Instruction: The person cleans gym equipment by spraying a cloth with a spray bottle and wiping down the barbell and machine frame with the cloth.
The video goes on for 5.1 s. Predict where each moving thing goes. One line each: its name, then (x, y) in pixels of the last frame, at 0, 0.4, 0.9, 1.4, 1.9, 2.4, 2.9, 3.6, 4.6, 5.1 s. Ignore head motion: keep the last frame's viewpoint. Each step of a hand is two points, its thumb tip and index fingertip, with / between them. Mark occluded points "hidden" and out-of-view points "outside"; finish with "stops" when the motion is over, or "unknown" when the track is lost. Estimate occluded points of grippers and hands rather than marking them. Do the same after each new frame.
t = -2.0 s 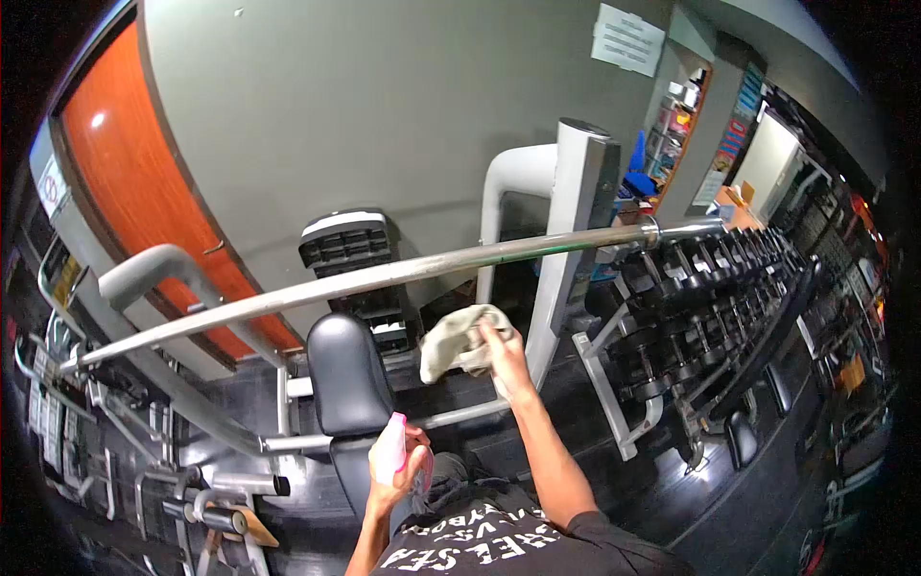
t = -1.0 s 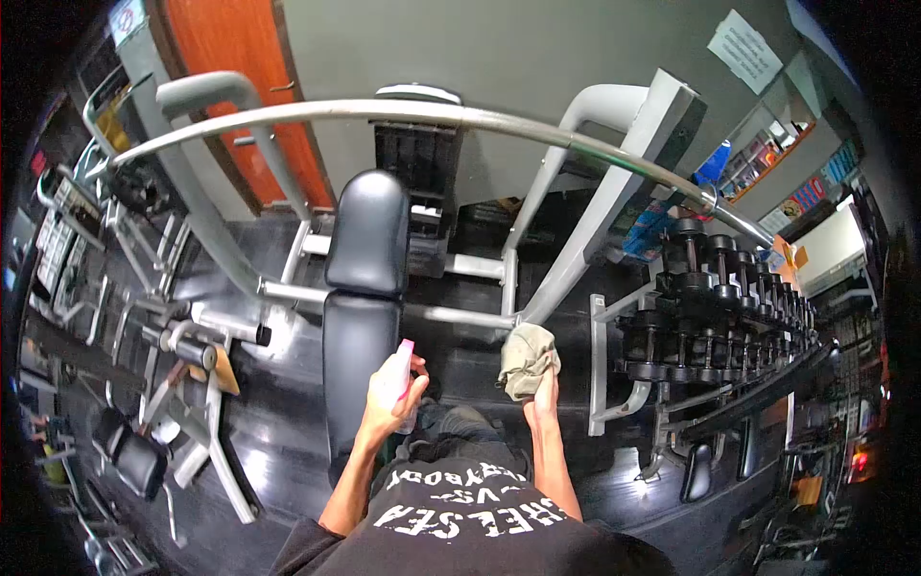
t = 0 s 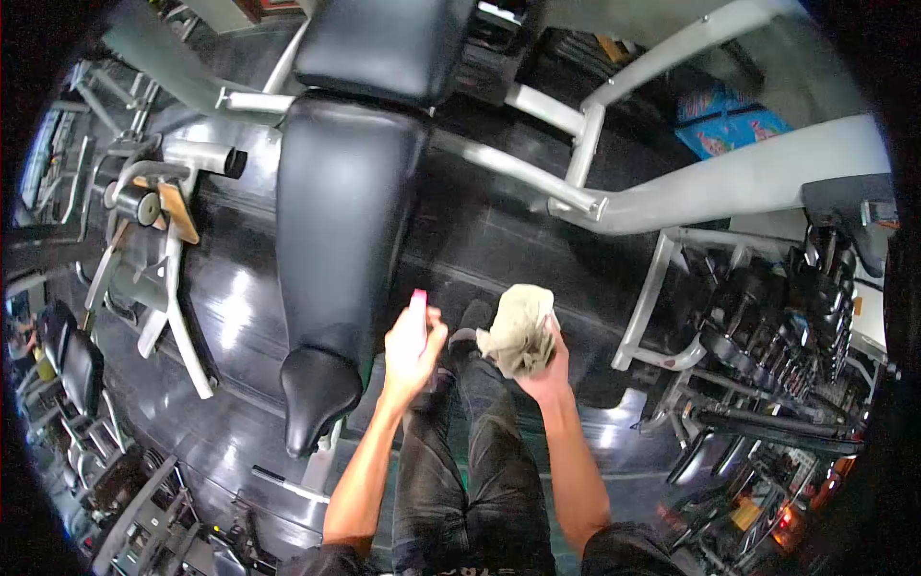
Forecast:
clear spray bottle with pink nozzle: (417, 323) (454, 215) (472, 195) (540, 218) (440, 195) (452, 180) (448, 179) (452, 183) (452, 183) (443, 183)
pale olive cleaning cloth: (520, 330) (556, 280) (562, 253) (588, 238) (428, 130) (562, 164) (491, 144) (437, 123) (469, 138) (437, 122)
left hand: (442, 324)/(433, 306) (475, 209)/(469, 209) (489, 195)/(484, 200) (549, 222)/(542, 219) (461, 198)/(455, 194) (471, 189)/(469, 178) (468, 186)/(466, 180) (473, 190)/(467, 185) (471, 190)/(467, 186) (462, 191)/(459, 185)
right hand: (551, 314)/(525, 297) (585, 272)/(564, 258) (588, 250)/(572, 236) (605, 237)/(593, 229) (427, 145)/(428, 120) (551, 182)/(555, 160) (499, 161)/(494, 140) (436, 123)/(438, 125) (466, 135)/(472, 144) (432, 123)/(436, 127)

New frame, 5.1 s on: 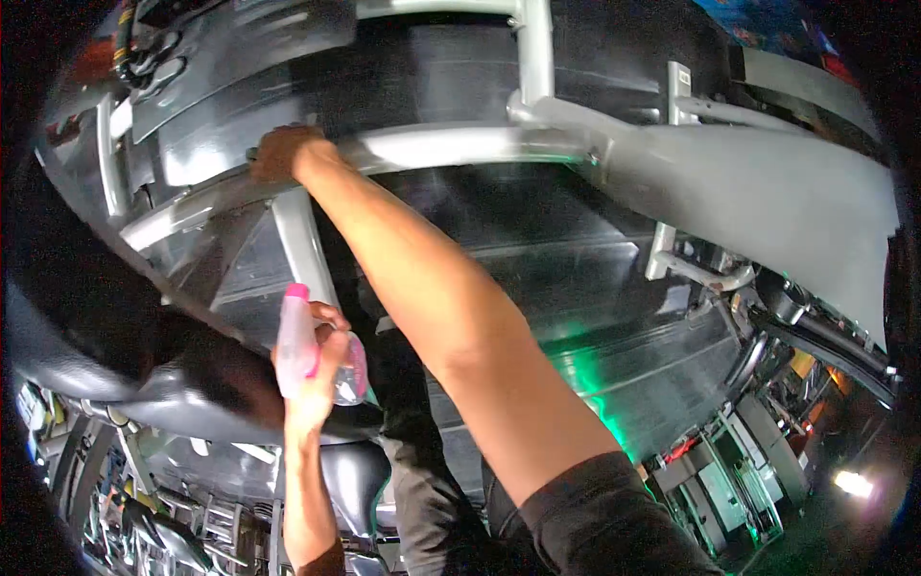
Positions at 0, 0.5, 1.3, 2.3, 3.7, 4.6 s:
clear spray bottle with pink nozzle: (302, 344) (305, 340) (292, 352) (289, 369) (292, 366) (435, 532)
pale olive cleaning cloth: (263, 151) (357, 129) (518, 120) (437, 146) (575, 170) (497, 390)
left hand: (340, 330)/(330, 311) (342, 330)/(331, 311) (332, 334)/(320, 314) (330, 351)/(317, 329) (327, 351)/(320, 340) (453, 526)/(442, 523)
right hand: (253, 167)/(271, 154) (511, 114)/(539, 111) (513, 131)/(520, 107) (470, 166)/(431, 148) (593, 163)/(576, 142) (512, 378)/(491, 363)

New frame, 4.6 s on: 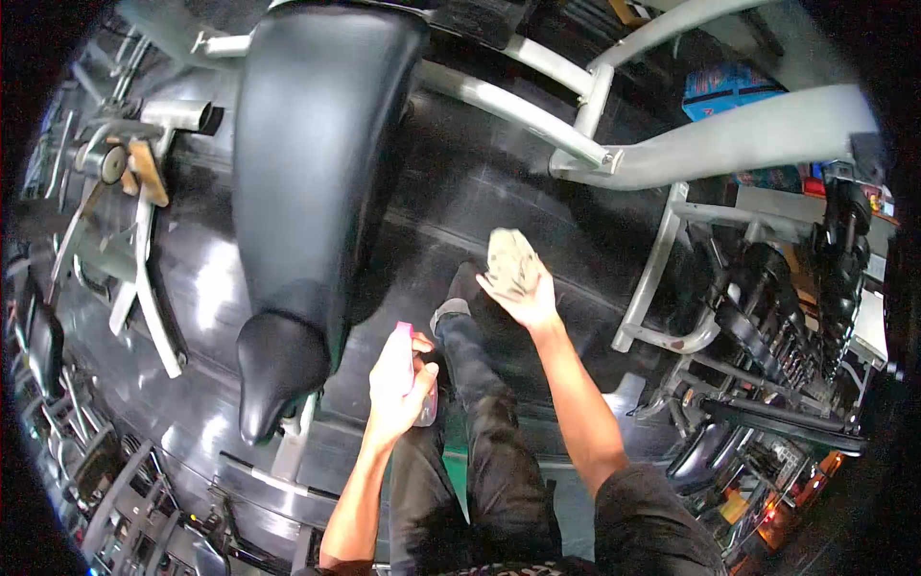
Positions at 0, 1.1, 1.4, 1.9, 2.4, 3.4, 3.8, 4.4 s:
pale olive cleaning cloth: (511, 264) (801, 544) hidden hidden hidden hidden hidden hidden
right hand: (530, 248)/(517, 231) (820, 535)/(831, 509) unknown

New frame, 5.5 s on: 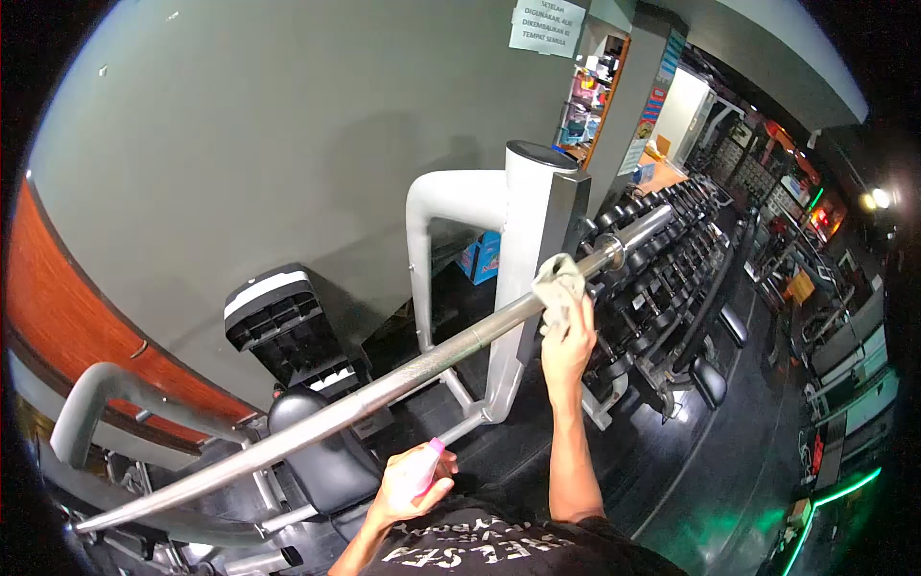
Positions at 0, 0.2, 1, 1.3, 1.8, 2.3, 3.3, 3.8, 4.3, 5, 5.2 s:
clear spray bottle with pink nozzle: (423, 469) (414, 471) (444, 470) (447, 457) (441, 454) (445, 446) (433, 462) (416, 472) (415, 469) (396, 473) (391, 440)
pale olive cleaning cloth: (558, 288) (466, 344) (549, 291) (515, 332) (533, 333) (517, 354) (518, 289) (504, 359) (581, 334) (557, 353) (540, 270)
left hand: (454, 475)/(451, 455) (442, 479)/(442, 457) (473, 478)/(471, 455) (478, 464)/(476, 442) (473, 460)/(469, 436) (476, 450)/(474, 426) (466, 467)/(461, 444) (448, 474)/(443, 454) (449, 472)/(443, 449) (456, 485)/(443, 441) (457, 456)/(444, 408)
right hand: (557, 309)/(557, 282) (483, 359)/(476, 339) (556, 321)/(556, 291) (527, 343)/(522, 320) (535, 339)/(539, 316) (526, 359)/(524, 332) (529, 292)/(529, 271) (538, 326)/(519, 319) (598, 328)/(599, 306) (566, 340)/(573, 322) (549, 288)/(552, 260)

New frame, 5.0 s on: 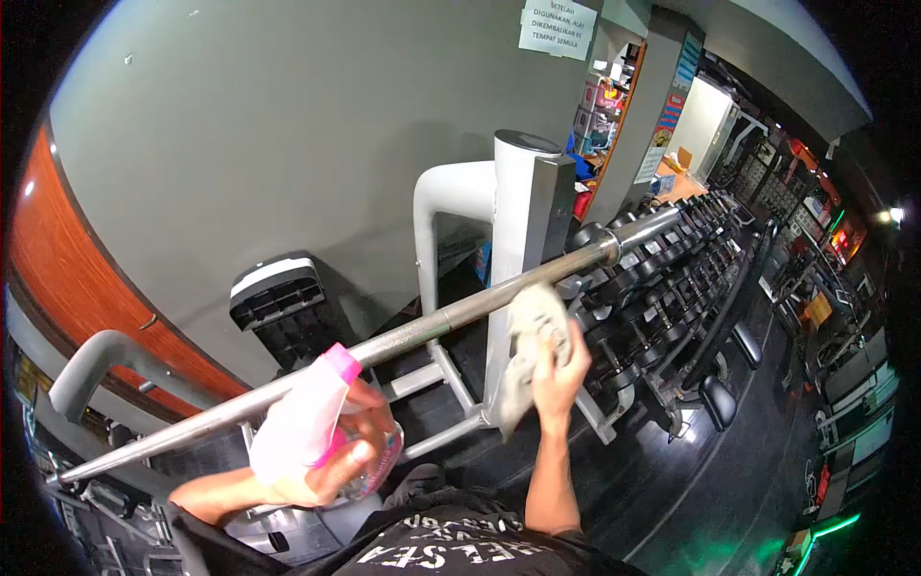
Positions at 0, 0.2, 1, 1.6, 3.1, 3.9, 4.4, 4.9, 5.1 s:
clear spray bottle with pink nozzle: (314, 420) (299, 376) (361, 183) (413, 265) (389, 243) (392, 240) stops
pale olive cleaning cloth: (532, 343) (516, 254) (487, 259) (493, 259) (513, 228) (526, 132) (513, 249) (486, 139) (512, 143)
left hand: (370, 445)/(369, 400) (357, 403)/(362, 359) (394, 191)/(398, 179) (434, 281)/(438, 267) (410, 235)/(409, 232) (414, 237)/(415, 224) (412, 230)/(412, 217) (418, 232)/(420, 223) (417, 230)/(420, 222)
right hand: (542, 329)/(553, 312) (526, 273)/(529, 244) (497, 274)/(493, 254) (500, 280)/(500, 249) (524, 242)/(522, 202) (546, 169)/(526, 140) (539, 263)/(526, 247) (503, 149)/(494, 136) (483, 139)/(483, 131)

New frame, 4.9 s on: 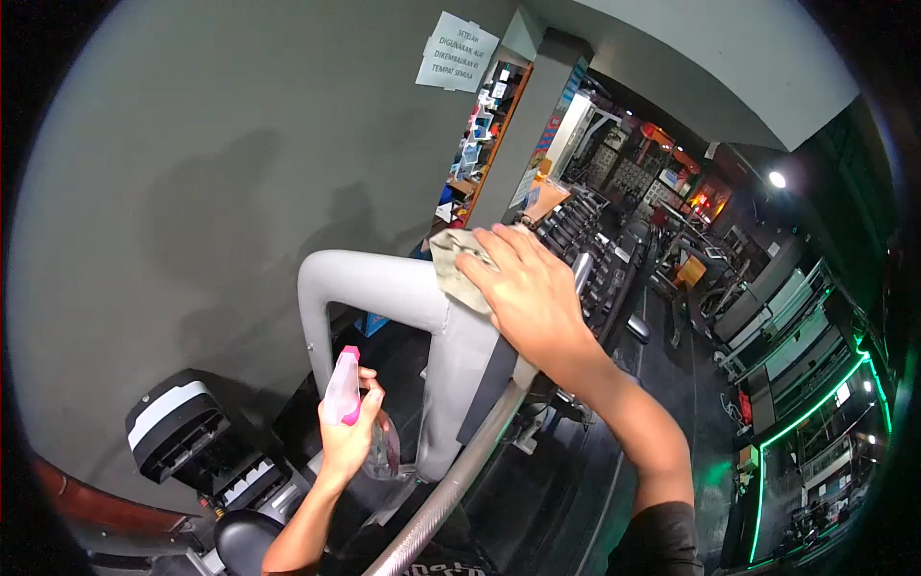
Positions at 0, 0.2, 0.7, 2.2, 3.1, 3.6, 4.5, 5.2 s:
clear spray bottle with pink nozzle: (345, 395) (347, 398) (341, 402) (332, 391) (334, 389) (313, 389) (319, 389) (321, 392)
pale olive cleaning cloth: (462, 265) (478, 253) (487, 272) (480, 249) (450, 287) (456, 331) (460, 308) (475, 332)
left hand: (377, 386)/(370, 369) (381, 390)/(373, 370) (371, 389)/(361, 368) (363, 380)/(358, 363) (366, 379)/(359, 359) (345, 375)/(337, 357) (349, 378)/(336, 351) (349, 378)/(340, 360)
right hand: (489, 280)/(474, 261) (438, 249)/(434, 235) (440, 288)/(434, 262) (510, 288)/(493, 250) (490, 307)/(468, 288) (474, 354)/(466, 340) (475, 340)/(470, 330) (486, 360)/(485, 357)

